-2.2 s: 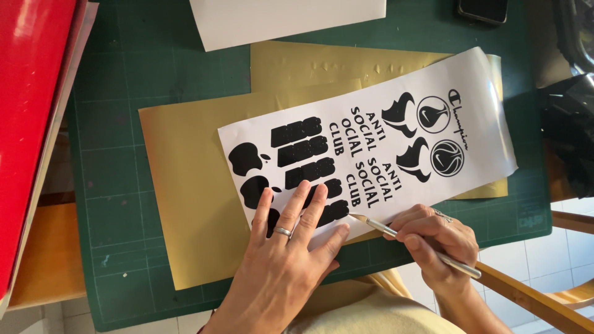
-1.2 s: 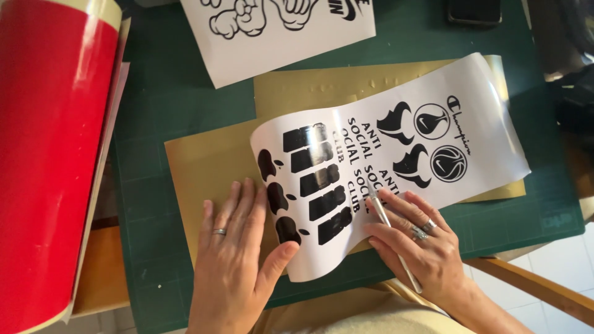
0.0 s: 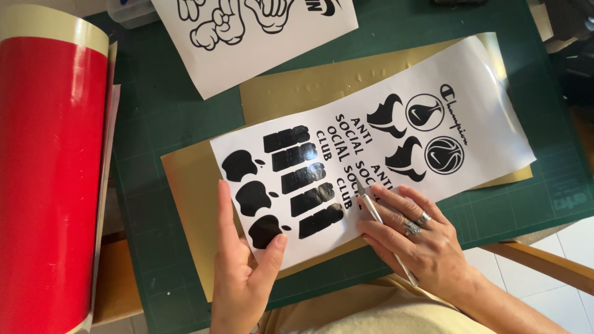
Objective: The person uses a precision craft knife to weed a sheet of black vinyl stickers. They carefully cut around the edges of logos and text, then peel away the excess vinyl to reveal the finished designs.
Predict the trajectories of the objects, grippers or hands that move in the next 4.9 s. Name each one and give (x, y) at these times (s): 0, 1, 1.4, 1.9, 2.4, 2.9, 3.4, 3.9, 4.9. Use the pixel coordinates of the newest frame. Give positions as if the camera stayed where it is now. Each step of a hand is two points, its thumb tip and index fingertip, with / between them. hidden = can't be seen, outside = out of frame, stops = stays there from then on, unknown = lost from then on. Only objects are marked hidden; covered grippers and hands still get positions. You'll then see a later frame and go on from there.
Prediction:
silver precision craft knife: (387, 234) (382, 269) (380, 270) (378, 266) (379, 273) (378, 273) (375, 267) (372, 265) (371, 263)
left hand: (280, 238)/(224, 185) (278, 241)/(260, 191) (281, 242)/(258, 188) (280, 244)/(258, 190) (283, 241)/(276, 191) (281, 238)/(266, 182) (285, 241)/(266, 191) (288, 241)/(268, 188) (257, 226)/(245, 199)
right hand: (363, 232)/(360, 226) (372, 274)/(358, 256) (370, 274)/(355, 262) (370, 267)/(352, 262) (366, 275)/(352, 268) (366, 273)/(350, 269) (369, 269)/(347, 263) (365, 265)/(345, 261) (367, 263)/(343, 256)

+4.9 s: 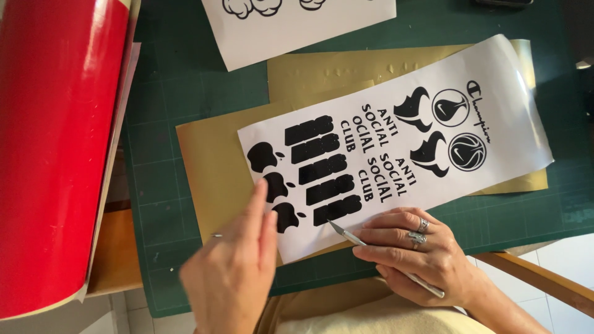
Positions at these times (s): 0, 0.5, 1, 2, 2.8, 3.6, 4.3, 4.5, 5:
left hand: (271, 215)/(262, 186) (302, 227)/(317, 217) (300, 225)/(317, 218) (310, 214)/(314, 222) (325, 217)/(316, 219) (307, 212)/(310, 221) (310, 212)/(312, 222) (310, 212)/(310, 219) (309, 210)/(308, 216)

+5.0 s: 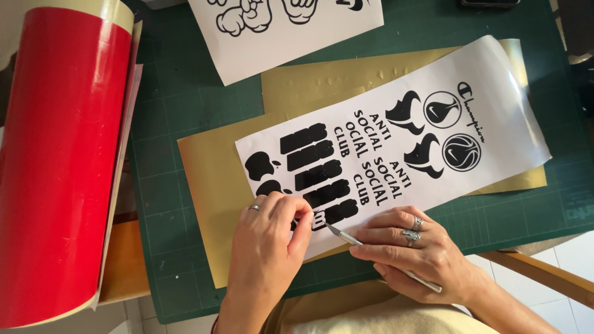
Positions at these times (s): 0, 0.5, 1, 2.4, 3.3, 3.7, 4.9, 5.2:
silver precision craft knife: (384, 257) (394, 258) (420, 274) (403, 252) (397, 253) (395, 252) (398, 250) (402, 252)
left hand: (305, 211)/(304, 217) (298, 223)/(316, 208) (309, 231)/(314, 227) (319, 247)/(329, 223) (311, 243)/(320, 217) (312, 243)/(328, 219) (331, 210)/(320, 225) (326, 211)/(319, 221)
right hand: (379, 258)/(355, 250) (387, 264)/(366, 254) (392, 269)/(387, 262) (381, 242)/(371, 242) (369, 246)/(363, 242) (368, 246)/(361, 242) (374, 246)/(363, 240) (376, 244)/(365, 242)

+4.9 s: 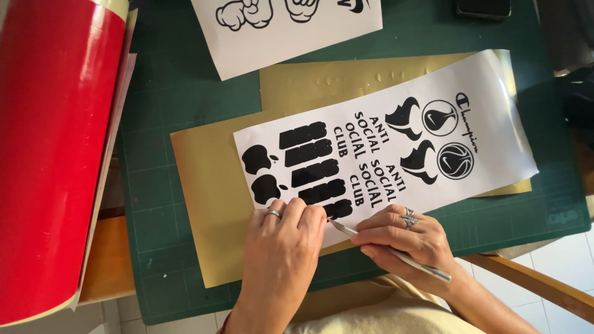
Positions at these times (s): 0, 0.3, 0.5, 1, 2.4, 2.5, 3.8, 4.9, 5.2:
silver precision craft knife: (390, 250) (393, 251) (393, 252) (393, 253) (402, 251) (402, 250) (373, 237) (381, 236) (380, 236)
small black vinyl scrap: hidden hidden hidden (322, 213) (319, 207) (310, 212) hidden hidden hidden
left hand: (325, 209)/(313, 223) (319, 209)/(312, 220) (317, 207)/(311, 218) (311, 203)/(310, 215) (304, 212)/(320, 182) (299, 214)/(321, 193) (241, 231)/(255, 243) (300, 233)/(294, 240) (291, 232)/(299, 229)
right hand: (366, 245)/(356, 239) (368, 243)/(358, 241) (369, 244)/(358, 241) (369, 245)/(359, 242) (380, 246)/(368, 242) (379, 247)/(367, 242) (349, 232)/(343, 231) (362, 224)/(351, 231) (361, 222)/(350, 231)

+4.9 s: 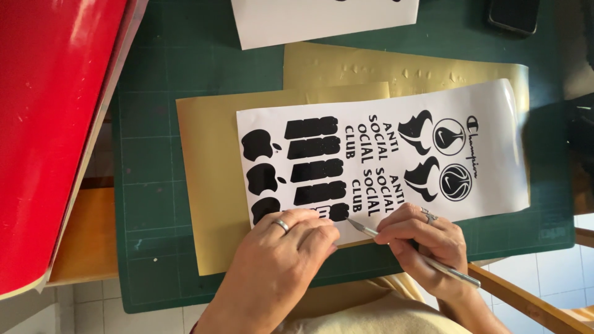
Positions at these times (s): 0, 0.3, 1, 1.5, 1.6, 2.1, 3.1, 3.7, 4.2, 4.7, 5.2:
silver precision craft knife: (413, 251) (413, 251) (415, 250) (413, 251) (413, 251) (424, 254) (421, 263) (416, 261) (422, 261) stops
left hand: (328, 233)/(325, 240) (318, 230)/(332, 229) (322, 228)/(334, 213) (330, 225)/(341, 216) (332, 225)/(341, 215) (329, 226)/(338, 209) (340, 225)/(355, 207) (333, 217)/(358, 204) (335, 217)/(357, 203) (333, 226)/(365, 211) (342, 204)/(368, 213)
right hand: (395, 236)/(380, 241) (394, 234)/(380, 240) (396, 233)/(381, 240) (395, 231)/(378, 238) (394, 230)/(379, 239) (402, 244)/(387, 238) (398, 237)/(393, 242) (392, 239)/(389, 242) (401, 236)/(395, 241) stops

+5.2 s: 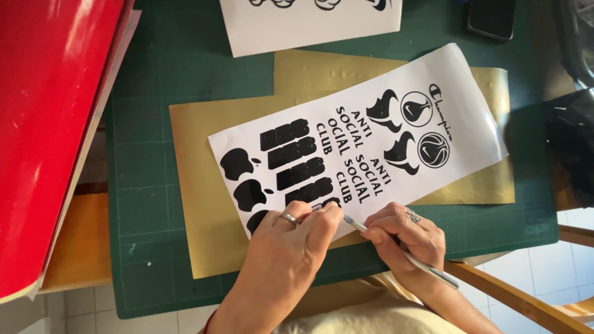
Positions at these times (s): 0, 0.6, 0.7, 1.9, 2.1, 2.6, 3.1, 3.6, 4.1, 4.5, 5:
silver precision craft knife: (400, 250) (400, 249) (398, 249) (422, 252) (411, 243) (386, 245) (390, 245) (389, 245) (388, 244) (385, 239) (383, 236)
white sheet of black vinyl logo stickers: (359, 153) (359, 153) (359, 153) (368, 152) (370, 152) (348, 157) (353, 158) (348, 155) stops
small black vinyl scrap: hidden hidden hidden hidden hidden (204, 183) (204, 191) (201, 194) (217, 193) (218, 195) hidden
left hand: (307, 214)/(331, 219) (319, 216)/(331, 211) (318, 217)/(331, 210) (283, 222)/(252, 169) (281, 210)/(235, 158) (285, 243)/(193, 178) (278, 241)/(193, 189) (270, 239)/(189, 191) (277, 242)/(205, 191) (272, 241)/(206, 190) (305, 236)/(303, 198)
right hand: (371, 229)/(369, 234) (373, 228)/(371, 235) (371, 230)/(368, 234) (407, 244)/(395, 230) (390, 247)/(382, 210) (360, 246)/(352, 219) (362, 248)/(354, 221) (362, 248)/(352, 217) (367, 236)/(353, 230) (360, 223)/(353, 228) (357, 221)/(349, 228)

